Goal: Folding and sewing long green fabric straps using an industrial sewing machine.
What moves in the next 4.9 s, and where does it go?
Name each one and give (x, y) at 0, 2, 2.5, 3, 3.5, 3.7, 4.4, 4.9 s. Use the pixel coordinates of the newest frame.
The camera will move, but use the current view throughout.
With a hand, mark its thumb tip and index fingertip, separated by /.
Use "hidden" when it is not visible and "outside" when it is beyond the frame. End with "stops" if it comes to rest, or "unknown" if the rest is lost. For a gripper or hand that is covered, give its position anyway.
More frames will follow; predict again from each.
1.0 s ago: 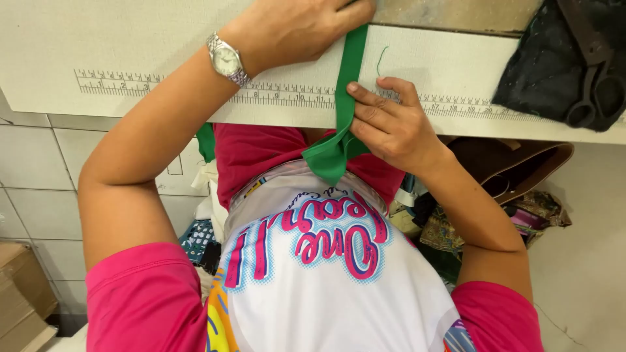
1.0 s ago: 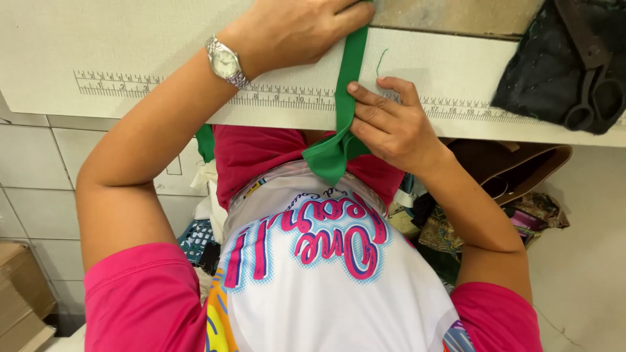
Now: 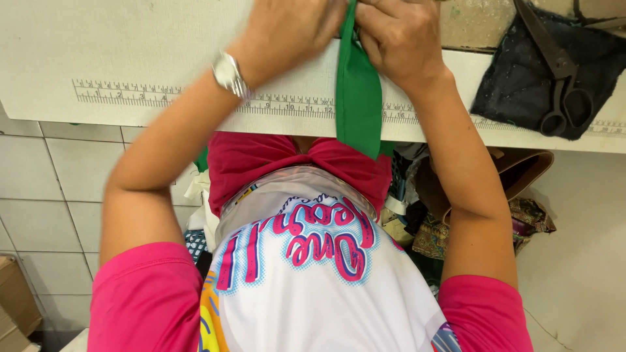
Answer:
long green fabric strap: (358, 93) (275, 162) (274, 160) (294, 176) (295, 175) (297, 174) (316, 171) (326, 168)
large black scissors: (561, 70) (396, 55) (405, 87) (566, 75) stops
right hand: (369, 17)/(364, 22) (369, 78)/(374, 44) (390, 98)/(399, 109) (406, 106)/(424, 60) (327, 135)/(331, 128) (322, 126)/(318, 126) (327, 146)/(317, 139) (338, 141)/(327, 137)

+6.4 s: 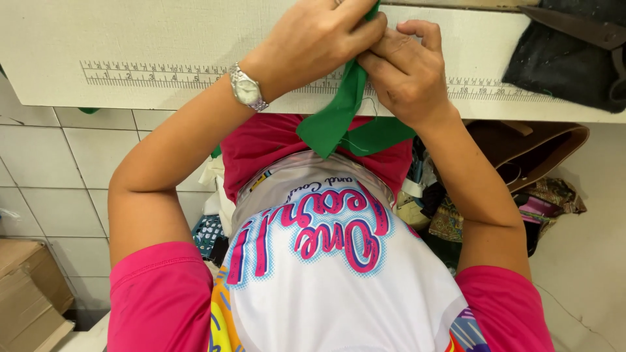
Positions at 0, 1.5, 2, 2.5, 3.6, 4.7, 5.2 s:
long green fabric strap: (342, 106) (368, 98) (312, 133) (309, 129) (317, 125) (345, 112) (352, 79)
large black scissors: (606, 35) (606, 35) (606, 35) (613, 18) (607, 56) stops
left hand: (363, 15)/(361, 29) (351, 96)/(351, 92) (318, 154)/(311, 121) (316, 151)/(313, 124) (322, 153)/(318, 130) (330, 137)/(335, 131) (342, 142)/(343, 130)

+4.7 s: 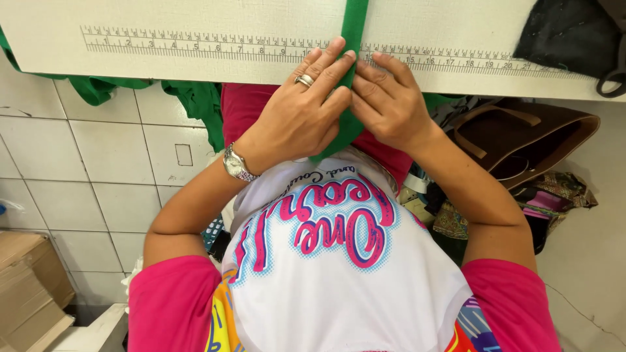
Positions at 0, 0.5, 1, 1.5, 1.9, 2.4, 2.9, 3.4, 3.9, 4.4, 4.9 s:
long green fabric strap: (349, 78) (357, 43) (356, 56) (363, 28) (363, 29) (380, 28) (335, 69) (327, 102) (341, 128) (345, 101) (360, 56)
left hand: (334, 106)/(339, 100) (345, 111)/(347, 98) outside outside outside outside (335, 89)/(335, 71) (340, 124)/(323, 81) (334, 102)/(345, 93) (353, 40)/(347, 36) outside
right hand: (347, 88)/(346, 89) (356, 87)/(361, 99) (360, 76)/(366, 90) (372, 27)/(370, 40) outside outside (395, 3)/outside (346, 79)/(343, 74) (351, 81)/(350, 84) (349, 81)/(355, 86) (367, 47)/(373, 63)

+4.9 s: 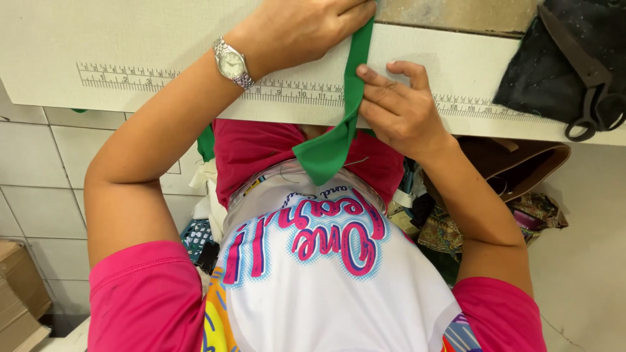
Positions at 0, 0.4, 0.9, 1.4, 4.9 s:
long green fabric strap: (352, 103) (347, 93) (337, 99) (326, 105) (342, 77)
left hand: (346, 10)/(361, 7) outside unknown
right hand: (360, 97)/(364, 109) (373, 40)/(372, 53) unknown

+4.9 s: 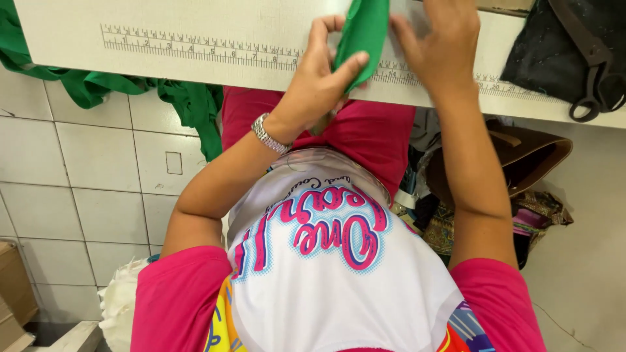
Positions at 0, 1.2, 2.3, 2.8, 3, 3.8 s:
long green fabric strap: (362, 41) (355, 58) outside (364, 27) (347, 56) (354, 51)
large black scissors: (596, 54) (596, 54) (596, 54) (596, 54) (596, 54) (574, 21)
left hand: (367, 56)/(352, 33) (332, 88)/(342, 73) (374, 57)/(373, 53) (387, 0)/(384, 2) outside (362, 47)/(352, 40)
right hand: (389, 9)/outside (356, 61)/(364, 72) (371, 61)/(371, 78) (380, 14)/(382, 32) outside/(387, 7) (571, 26)/(593, 7)

